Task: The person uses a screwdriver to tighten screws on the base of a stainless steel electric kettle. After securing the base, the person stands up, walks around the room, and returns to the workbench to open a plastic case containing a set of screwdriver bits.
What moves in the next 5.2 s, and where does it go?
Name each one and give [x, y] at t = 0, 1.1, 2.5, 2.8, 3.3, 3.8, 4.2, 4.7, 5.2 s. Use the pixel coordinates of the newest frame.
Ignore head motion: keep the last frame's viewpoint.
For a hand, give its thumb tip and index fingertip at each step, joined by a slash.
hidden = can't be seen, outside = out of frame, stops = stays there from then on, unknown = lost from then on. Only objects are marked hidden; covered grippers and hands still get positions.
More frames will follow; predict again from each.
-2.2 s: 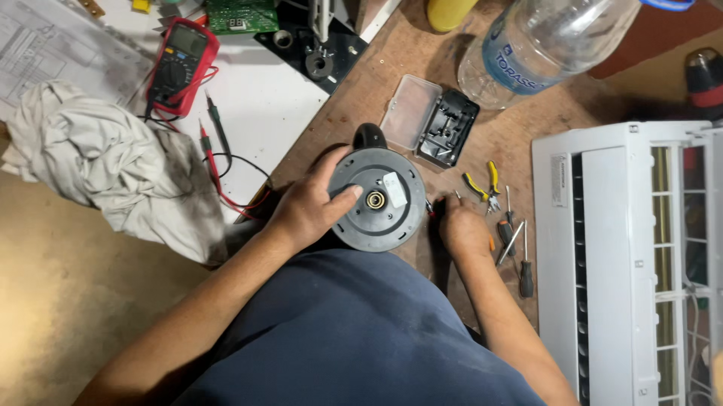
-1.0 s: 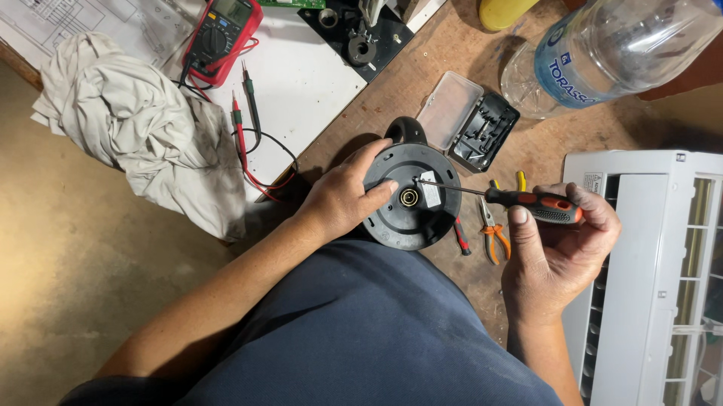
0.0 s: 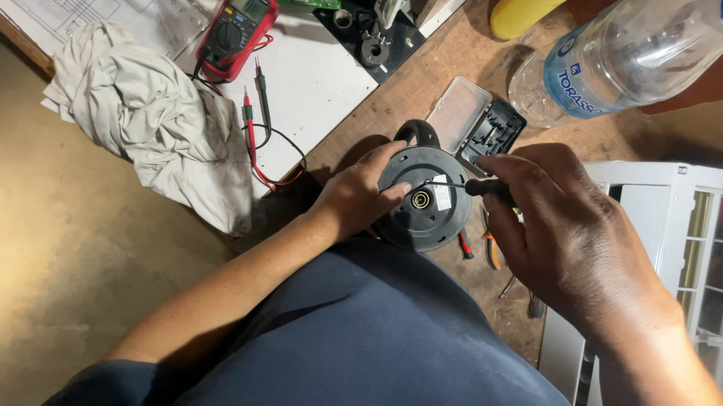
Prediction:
large orange and black screwdriver: [477, 187] [479, 183] [478, 181] [474, 182] [479, 182] [484, 174] [476, 178] [472, 187] [473, 174]
right hand: [493, 206]/[487, 163] [498, 206]/[483, 162] [478, 202]/[481, 155] [469, 189]/[505, 173] [507, 214]/[487, 169] [482, 193]/[506, 155] [467, 188]/[520, 184] [503, 211]/[474, 183] [473, 161]/[527, 172]

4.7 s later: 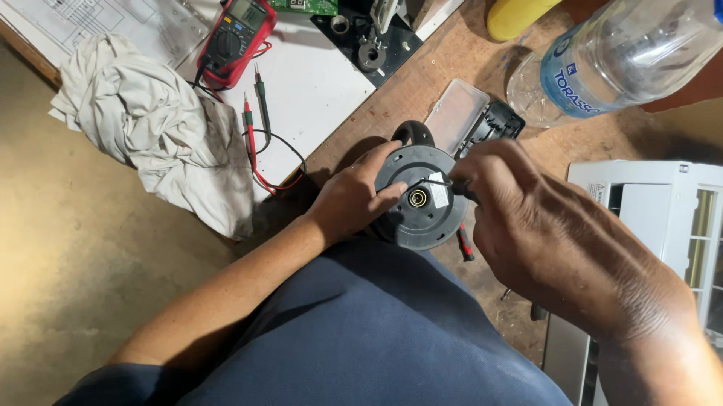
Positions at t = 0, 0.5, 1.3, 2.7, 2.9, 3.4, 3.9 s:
right hand: [493, 212]/[464, 184] [464, 163]/[517, 172] [479, 196]/[479, 184] [456, 117]/[455, 109] [442, 114]/[444, 110] [449, 102]/[454, 102] [447, 219]/[449, 208]

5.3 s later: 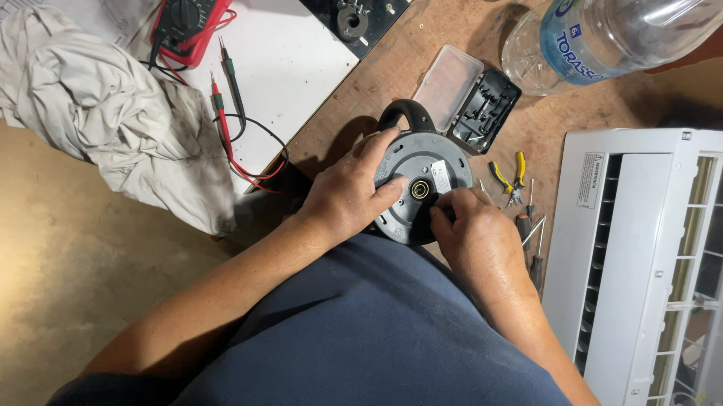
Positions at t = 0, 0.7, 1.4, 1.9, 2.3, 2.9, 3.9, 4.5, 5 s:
electric kettle with gray base and black handle: [419, 188] [410, 188] [404, 187] [404, 188] [402, 186] [401, 175] [404, 174] [402, 173] [411, 175]
large orange and black screwdriver: hidden hidden [489, 283] [489, 283] [489, 283] [516, 266] [525, 164] [505, 171] [525, 167]
small metal screw: hidden [447, 200] [447, 200] [447, 200] [447, 200] [447, 200] [434, 166] hidden hidden
left hand: [403, 187]/[396, 135] [381, 252]/[384, 135] [386, 241]/[370, 139] [387, 240]/[370, 137] [406, 236]/[443, 158] [426, 210]/[412, 156] [423, 194]/[431, 184] [420, 179]/[426, 180] [425, 179]/[433, 179]
right hand: [436, 221]/[442, 213] [405, 250]/[442, 169] [427, 218]/[443, 175] [418, 199]/[436, 198] [442, 204]/[436, 196] [507, 253]/[503, 224] [498, 187]/[540, 171] [473, 190]/[513, 171] [454, 168]/[528, 181]

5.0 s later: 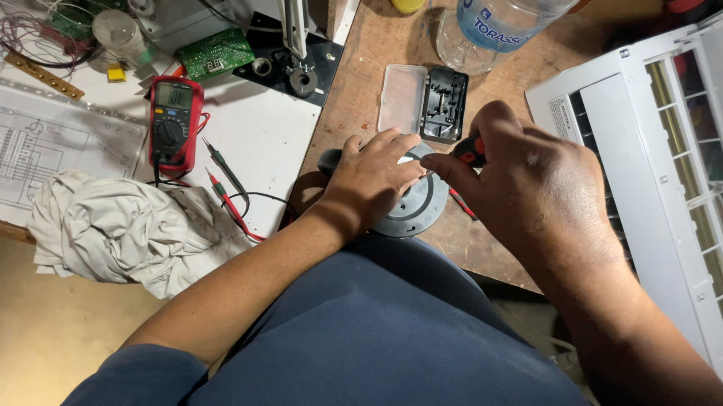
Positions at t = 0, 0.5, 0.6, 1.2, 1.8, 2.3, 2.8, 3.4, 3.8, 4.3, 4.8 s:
left hand: [412, 186]/[420, 183] [403, 173]/[443, 156] [412, 190]/[439, 173] [424, 180]/[428, 186] [424, 183]/[439, 167] [425, 182]/[436, 169] [424, 182]/[426, 185] [423, 183]/[425, 189] [426, 182]/[427, 190] [418, 180]/[423, 187] [415, 183]/[424, 186]
right hand: [426, 169]/[489, 155] [435, 163]/[485, 149] [437, 158]/[483, 147] [437, 162]/[512, 170] [500, 164]/[503, 173] [433, 146]/[503, 166] [466, 179]/[483, 151] [439, 160]/[520, 174] [449, 153]/[521, 182] [442, 166]/[514, 178] [482, 186]/[460, 129]

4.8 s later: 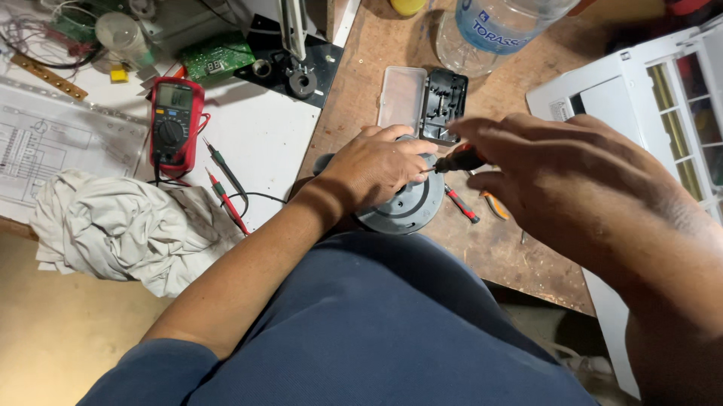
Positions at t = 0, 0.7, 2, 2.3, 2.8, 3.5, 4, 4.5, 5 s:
electric kettle with gray base and black handle: [396, 185] [387, 183] [382, 198] [379, 184] [392, 197] [408, 201] [408, 199] stops
large orange and black screwdriver: [454, 161] [516, 131] hidden [464, 237] [464, 237] [464, 237] [464, 237] [464, 170] [458, 160]
small metal screw: hidden hidden hidden [435, 182] hidden hidden [410, 177] [404, 174] [410, 163]
left hand: [414, 186]/[423, 189] [374, 170]/[420, 159] [381, 183]/[375, 150] [368, 166]/[355, 136] [392, 165]/[398, 137] [409, 172]/[412, 148] [401, 177]/[409, 144] [407, 181]/[411, 179] [407, 181]/[412, 177]
right hand: [478, 190]/[455, 133] [543, 126]/[562, 121] [396, 99]/[403, 97] [450, 192]/[450, 197] [426, 178]/[430, 173] [427, 190]/[430, 183] [439, 182]/[437, 172] [480, 180]/[486, 166] [473, 173]/[477, 158]

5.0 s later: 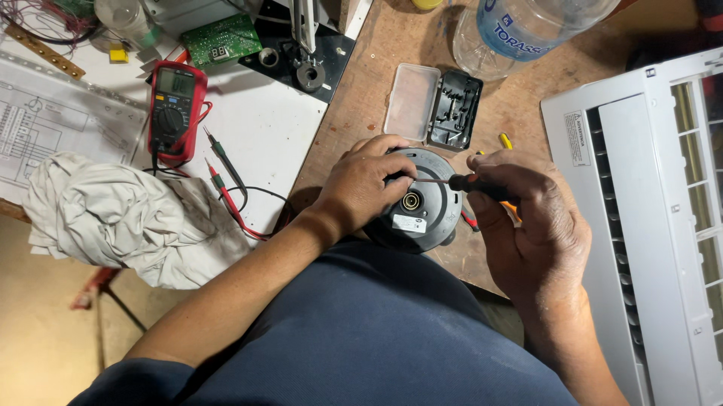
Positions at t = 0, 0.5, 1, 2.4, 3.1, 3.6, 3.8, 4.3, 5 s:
electric kettle with gray base and black handle: [411, 201] [412, 200] [412, 199] [397, 190] [398, 191] [405, 191] stops
large orange and black screwdriver: [467, 183] [453, 189] [460, 169] [455, 163] [438, 166] [458, 163] [457, 163] [467, 168] [466, 157]
right hand: [481, 195]/[486, 181] [421, 204]/[469, 186] [433, 193]/[511, 198] [435, 178]/[524, 206] [450, 188]/[463, 176] [457, 209]/[490, 159] [460, 183]/[518, 186] [447, 182]/[518, 192] [443, 175]/[516, 182]

